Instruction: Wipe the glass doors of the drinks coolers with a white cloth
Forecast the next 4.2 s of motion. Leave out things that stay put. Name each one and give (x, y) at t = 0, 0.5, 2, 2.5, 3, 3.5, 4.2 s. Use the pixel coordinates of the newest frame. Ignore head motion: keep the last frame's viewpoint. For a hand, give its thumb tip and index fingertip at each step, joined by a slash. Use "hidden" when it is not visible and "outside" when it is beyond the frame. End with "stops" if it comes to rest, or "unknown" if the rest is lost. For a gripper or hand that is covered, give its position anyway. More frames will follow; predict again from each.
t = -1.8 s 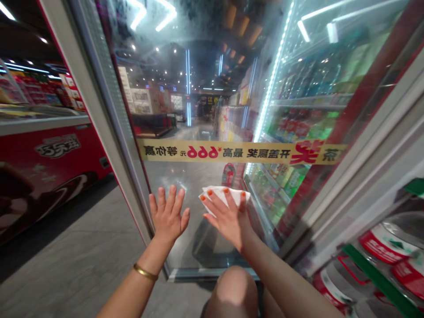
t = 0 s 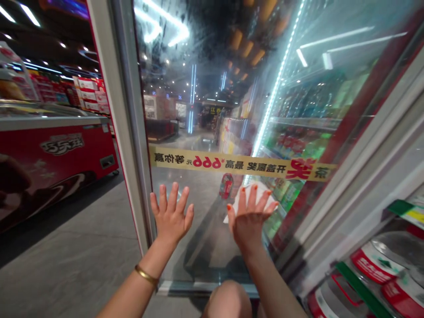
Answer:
white cloth: (252, 203) (259, 213) (250, 226) (241, 224) (248, 214) (241, 215) (263, 224)
red-framed glass cooler door with yellow banner: (235, 119) (233, 118) (239, 123) (241, 122) (243, 123) (240, 127) (240, 126)
left hand: (190, 202)/(187, 189) (213, 192)/(217, 174) (223, 193)/(233, 174) (221, 192)/(237, 178) (231, 205)/(247, 193) (226, 202)/(239, 191) (229, 202)/(245, 191)
right hand: (223, 201)/(230, 183) (240, 209)/(250, 192) (239, 219)/(247, 203) (229, 219)/(234, 203) (240, 215)/(242, 199) (229, 218)/(234, 203) (251, 222)/(266, 210)

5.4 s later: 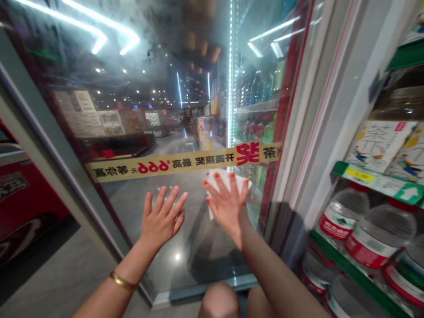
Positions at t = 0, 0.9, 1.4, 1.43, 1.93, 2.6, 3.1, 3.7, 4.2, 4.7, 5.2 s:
white cloth: (227, 188) (218, 171) (192, 173) (197, 162) (192, 155) (224, 172) (244, 187) (224, 209) (224, 214) (221, 215) (217, 215)
left hand: (183, 209)/(187, 196) (177, 214)/(168, 200) (168, 217)/(154, 202) (166, 217)/(152, 202) (166, 218)/(153, 203) (167, 221)/(157, 205) (164, 222)/(150, 209) (173, 207)/(162, 190) (170, 209)/(159, 192) stops
right hand: (215, 201)/(208, 186) (208, 190)/(197, 176) (184, 192)/(167, 180) (187, 184)/(171, 170) (185, 182)/(168, 165) (203, 188)/(199, 166) (224, 196)/(226, 176) (214, 213)/(208, 193) (215, 215)/(215, 196) (214, 218)/(213, 200) (208, 219)/(205, 201)

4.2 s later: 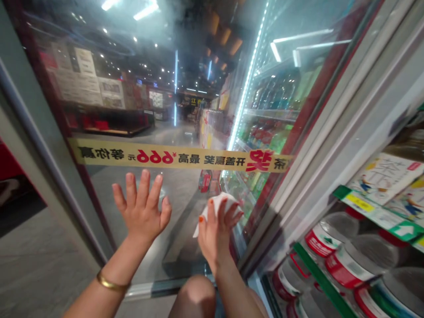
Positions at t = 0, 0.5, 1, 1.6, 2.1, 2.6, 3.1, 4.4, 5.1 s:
white cloth: (219, 211) (215, 212) (211, 211) (205, 195) (209, 194) (213, 184) (202, 165) (199, 184) (263, 162)
red-framed glass cooler door with yellow banner: (192, 115) (189, 110) (189, 111) (195, 125) (201, 111) (210, 97) (208, 97) (209, 94) (188, 93)
left hand: (166, 197)/(160, 179) (165, 196)/(159, 178) (165, 197)/(159, 178) (167, 197)/(159, 173) (171, 187)/(166, 165) (184, 184)/(182, 165) (161, 198)/(155, 180) (154, 207)/(145, 195) (183, 173)/(180, 150)
right hand: (208, 210)/(214, 193) (207, 213)/(211, 196) (201, 213)/(202, 196) (193, 206)/(187, 186) (198, 202)/(192, 185) (206, 189)/(195, 176) (189, 177)/(177, 159) (186, 188)/(179, 170) (235, 175)/(243, 154)

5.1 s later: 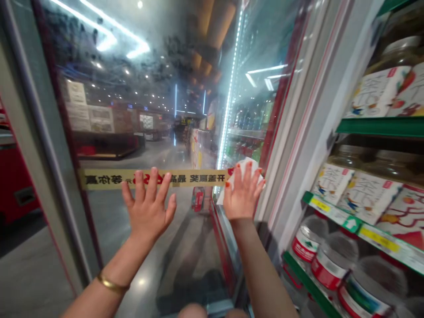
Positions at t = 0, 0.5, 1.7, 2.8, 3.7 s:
white cloth: (244, 178) (233, 181) (208, 180) (241, 147) (242, 179)
red-framed glass cooler door with yellow banner: (176, 128) (176, 128) (175, 124) (186, 122) (182, 129)
left hand: (174, 195)/(170, 175) (172, 196)/(168, 176) (176, 196)/(171, 177) (186, 177)/(185, 157) (182, 180)/(181, 160)
right hand: (222, 192)/(227, 173) (212, 192)/(217, 173) (198, 186)/(193, 166) (223, 162)/(222, 142) (224, 186)/(228, 168)

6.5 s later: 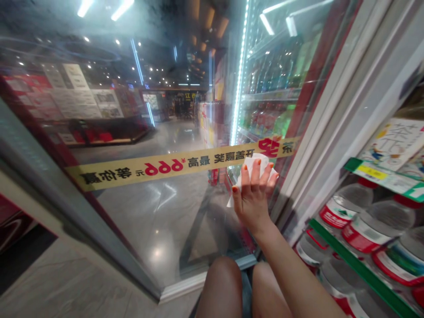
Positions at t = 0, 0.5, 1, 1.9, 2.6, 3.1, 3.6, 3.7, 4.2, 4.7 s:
white cloth: (254, 175) (253, 174) (238, 166) (241, 187) (261, 199) (242, 193) (263, 171) (255, 183) (251, 186) (220, 214)
red-framed glass cooler door with yellow banner: (185, 115) (185, 115) (185, 113) (184, 110) (188, 115) (188, 110) (194, 110) (196, 109) (188, 105) (166, 99)
right hand: (235, 187)/(237, 165) (235, 187)/(238, 165) (223, 180)/(220, 160) (226, 197)/(230, 179) (241, 202)/(255, 188) (227, 196)/(231, 179) (241, 180)/(250, 160) (237, 190)/(244, 171) (233, 192)/(241, 180) (214, 222)/(220, 204)

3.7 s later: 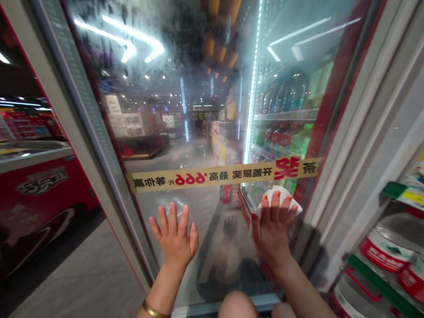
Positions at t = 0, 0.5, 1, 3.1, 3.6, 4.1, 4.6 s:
white cloth: (277, 205) (272, 209) (240, 239) hidden hidden hidden hidden
red-framed glass cooler door with yellow banner: (215, 131) (208, 128) (193, 124) (241, 158) (241, 158) (272, 162) hidden
left hand: (191, 222)/(187, 209) (176, 232)/(176, 220) (141, 259)/(56, 256) unknown
right hand: (256, 211)/(264, 192) (252, 214)/(262, 201) (233, 248)/(241, 227) unknown

